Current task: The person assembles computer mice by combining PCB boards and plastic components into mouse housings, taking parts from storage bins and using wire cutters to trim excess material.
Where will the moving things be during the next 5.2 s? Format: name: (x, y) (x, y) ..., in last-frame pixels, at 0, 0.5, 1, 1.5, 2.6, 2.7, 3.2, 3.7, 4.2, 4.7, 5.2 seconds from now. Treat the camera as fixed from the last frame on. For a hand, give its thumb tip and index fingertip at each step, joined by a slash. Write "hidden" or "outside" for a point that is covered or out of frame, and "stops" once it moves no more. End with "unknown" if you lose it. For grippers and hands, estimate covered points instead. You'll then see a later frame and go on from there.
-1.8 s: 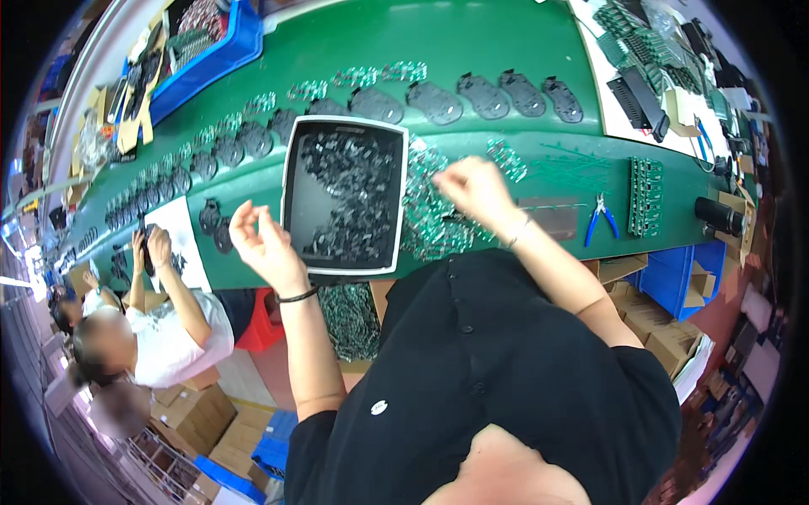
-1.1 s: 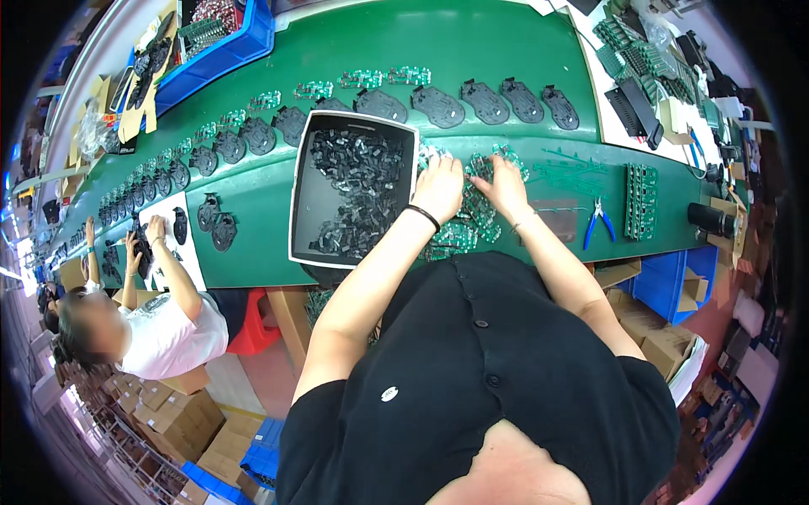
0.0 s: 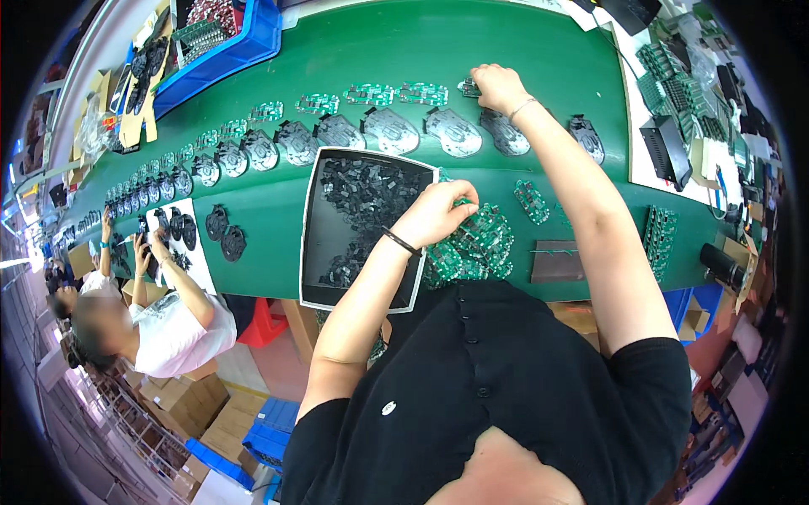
small green circuit board: (469, 88) (385, 96) stops
small green circuit board: (463, 205) (473, 179) (518, 88) (449, 88) stops
small green circuit board: (531, 201) (531, 201) (531, 201) (526, 191) (510, 86) (508, 87) (485, 95) stops
black mouse housing: (216, 222) (216, 222) (216, 222) (216, 222) (216, 222) (216, 222) (216, 222) (218, 220) (268, 201) (262, 212) (303, 213)
left hand: (473, 210)/(471, 204) (459, 166)/(456, 160) (456, 194)/(459, 188) (444, 194)/(449, 191) (400, 203)/(404, 195) (372, 206)/(377, 198) (230, 246)/(234, 243) (246, 208)/(231, 210) (277, 198)/(269, 190) (262, 199)/(256, 186) (277, 195)/(276, 191)
right hand: (484, 94)/(479, 81) (483, 201)/(473, 159) (528, 99)/(521, 73) (518, 209)/(537, 181) (503, 99)/(499, 76) (504, 99)/(498, 75) (393, 240)/(392, 231) (394, 260)/(389, 250) (390, 261)/(388, 251) (390, 246)/(388, 239) (441, 220)/(436, 213)

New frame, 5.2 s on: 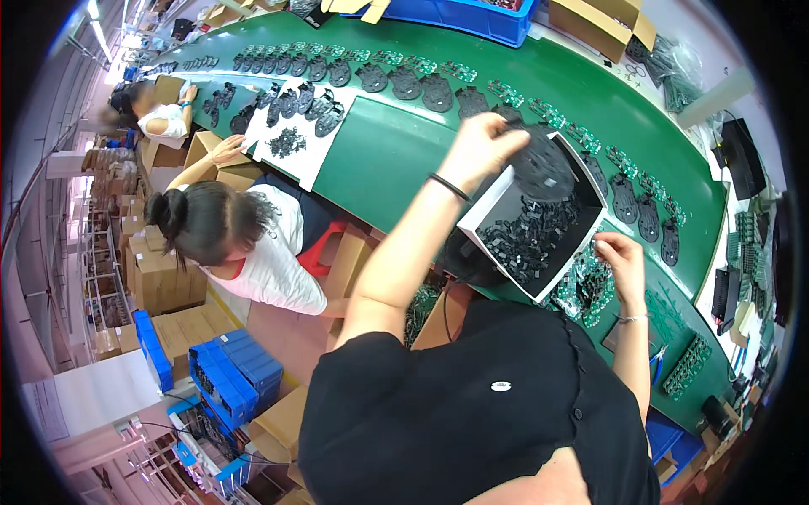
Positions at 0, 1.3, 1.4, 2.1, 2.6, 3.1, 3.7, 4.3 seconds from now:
black mouse housing: (541, 164) (632, 263) (631, 263) (637, 260) (680, 246) stops
black mouse housing: (448, 183) (448, 183) (448, 183) (448, 183) (448, 183) (449, 185) (450, 187) (493, 144)
left hand: (526, 137)/(516, 135) (620, 247)/(614, 233) (620, 249)/(616, 233) (622, 246)/(617, 233) (611, 231)/(610, 225) (505, 141)/(507, 141) (451, 184)/(454, 168) (465, 115)/(460, 114)
right hand: (598, 245)/(594, 238) (640, 257)/(645, 253) (638, 255)/(646, 251) (622, 285)/(656, 243) (668, 260)/(689, 248) (631, 242)/(635, 233) (545, 236)/(546, 233) (623, 233)/(610, 231)

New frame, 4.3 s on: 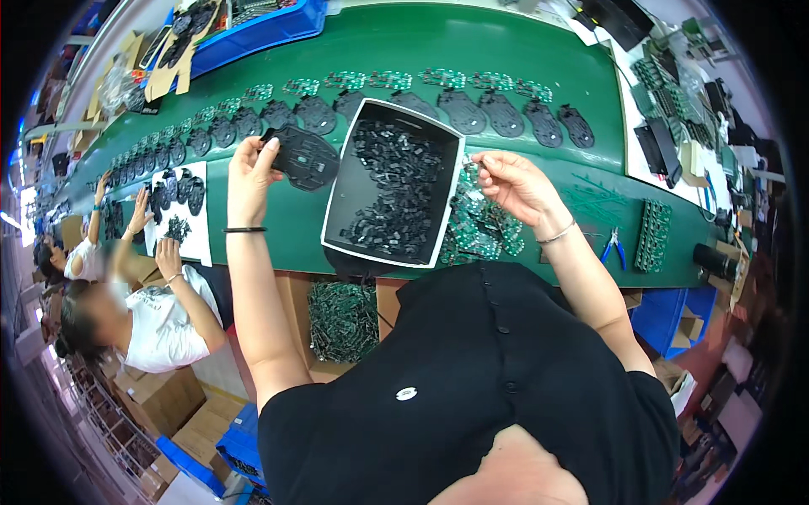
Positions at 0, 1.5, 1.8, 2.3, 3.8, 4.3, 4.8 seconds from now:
black mouse housing: (303, 157) (544, 193) (548, 192) (548, 190) (591, 135) (590, 131) (593, 128)
left hand: (275, 142)/(272, 142) (515, 168)/(500, 153) (524, 174)/(508, 158) (516, 167)/(503, 156) (510, 156)/(496, 142) (473, 165)/(467, 154) (404, 168)/(400, 159)
right hand: (488, 158)/(475, 163) (577, 188)/(577, 177) (556, 182)/(558, 176) (582, 179)/(578, 175) (581, 160)/(594, 130) (581, 149)/(592, 126) (506, 233)/(518, 204)

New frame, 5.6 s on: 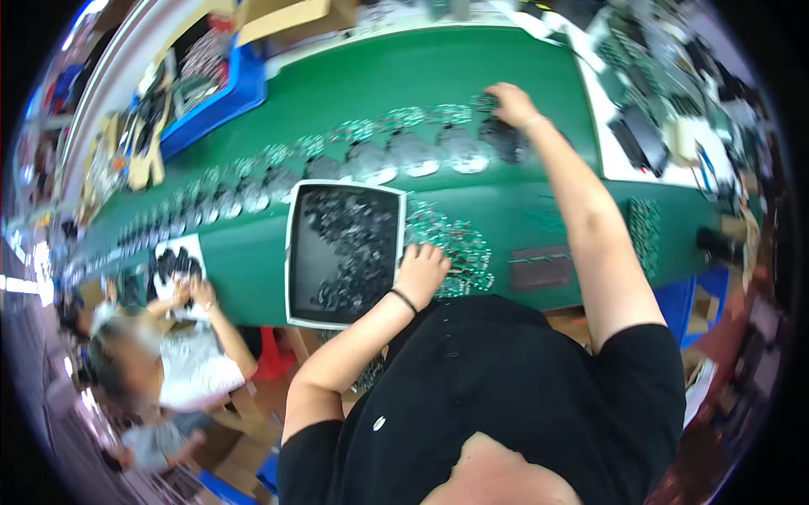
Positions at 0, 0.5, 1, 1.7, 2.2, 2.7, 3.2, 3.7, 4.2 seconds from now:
small green circuit board: (442, 263) (426, 254) (461, 221) (534, 106) (517, 112) stops
small green circuit board: hidden hidden hidden hidden hidden (463, 241) (466, 248) (567, 137) (568, 150)
left hand: (439, 271)/(443, 262) (438, 258)/(438, 253) (442, 224)/(444, 214) (424, 228)/(427, 224) (424, 234)/(427, 229) (356, 224)/(361, 222) (301, 256)/(302, 250) (229, 313)/(225, 308) (269, 294)/(278, 295)
right hand: (503, 111)/(493, 89) (478, 209)/(471, 204) (484, 199)/(481, 193) (548, 115)/(551, 113) (569, 122)/(567, 117) (471, 259)/(471, 254) (471, 261)/(473, 234) (577, 152)/(577, 129) (498, 202)/(496, 194)

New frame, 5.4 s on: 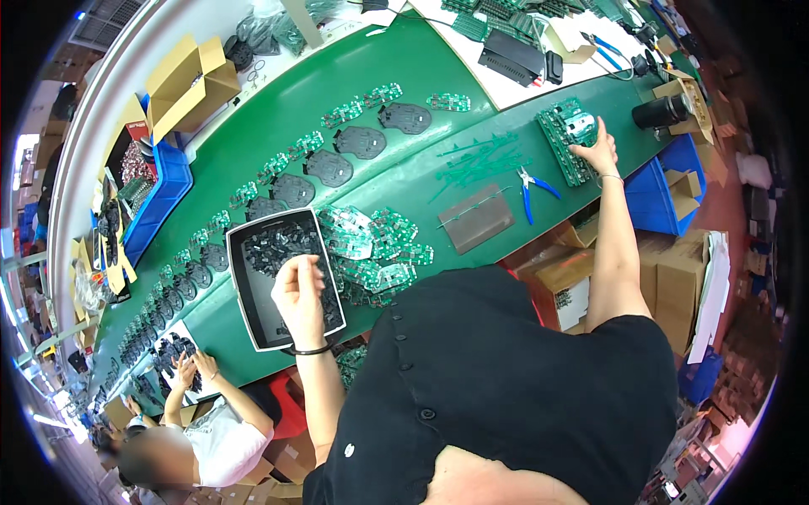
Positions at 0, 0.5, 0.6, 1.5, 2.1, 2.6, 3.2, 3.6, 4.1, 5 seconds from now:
small green circuit board: (447, 102) (447, 102) (440, 103) (416, 83) stops
large green circuit board panel: (573, 133) (368, 206) (361, 218) (349, 224) (331, 257) (318, 274) (344, 273) (337, 285) stops
blue-handled wire cutters: (531, 191) (531, 191) (531, 191) (531, 191) (534, 181) (468, 215) (423, 216) (342, 248) stops
left hand: (308, 256)/(317, 256) (352, 207)/(348, 199) (334, 218)/(336, 209) (295, 223)/(320, 211) (268, 259)/(295, 231) (260, 277)/(284, 248) (296, 260)/(311, 236) (296, 265)/(311, 230) (300, 268)/(318, 234) (303, 268)/(317, 234)
right hand: (569, 151)/(598, 118) (412, 186)/(407, 140) (441, 123)/(439, 99) (497, 133)/(494, 121) (528, 197)/(535, 178) (489, 202)/(475, 198) (438, 217)/(416, 184) (409, 229)/(365, 198) (411, 225)/(361, 197) (409, 222)/(362, 197)

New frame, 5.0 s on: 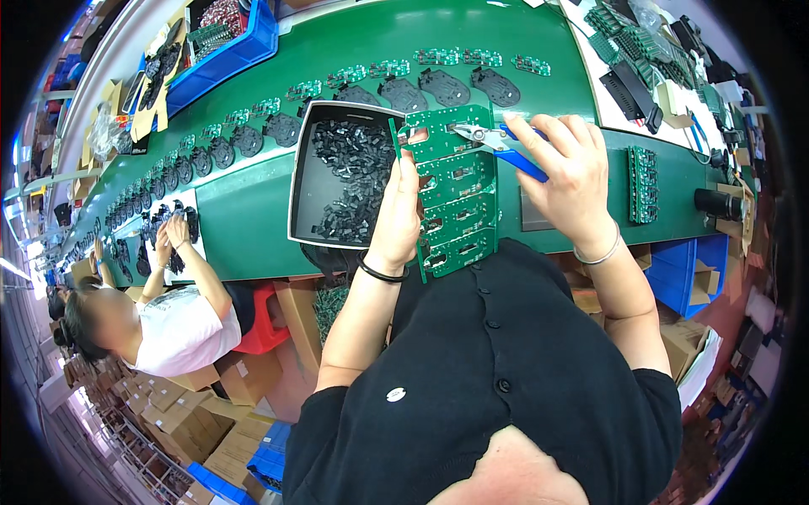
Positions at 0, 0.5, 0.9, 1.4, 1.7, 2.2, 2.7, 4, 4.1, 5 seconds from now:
large green circuit board panel: (446, 191) (424, 183) (418, 182) (430, 168) (433, 169) (433, 168) (430, 168) (403, 176) (403, 175) (415, 153)
blue-handled wire cutters: (498, 141) (529, 149) (494, 160) (504, 159) (481, 155) (482, 155) (479, 154) (480, 152) (485, 154) (474, 179)
left hand: (401, 159)/(422, 136) (365, 163)/(390, 140) (360, 155)/(412, 129) (378, 148)/(385, 121) (382, 150)/(377, 125) (386, 152)/(385, 128) (387, 150)/(382, 125) (350, 151)/(396, 124) (349, 150)/(395, 124) (365, 138)/(360, 115)
right hand: (532, 164)/(513, 115) (537, 169)/(533, 125) (513, 182)/(502, 140) (536, 179)/(523, 129) (521, 175)/(501, 126) (518, 177)/(500, 126) (514, 177)/(497, 127) (506, 171)/(494, 130) (509, 170)/(499, 126) (516, 193)/(488, 146)

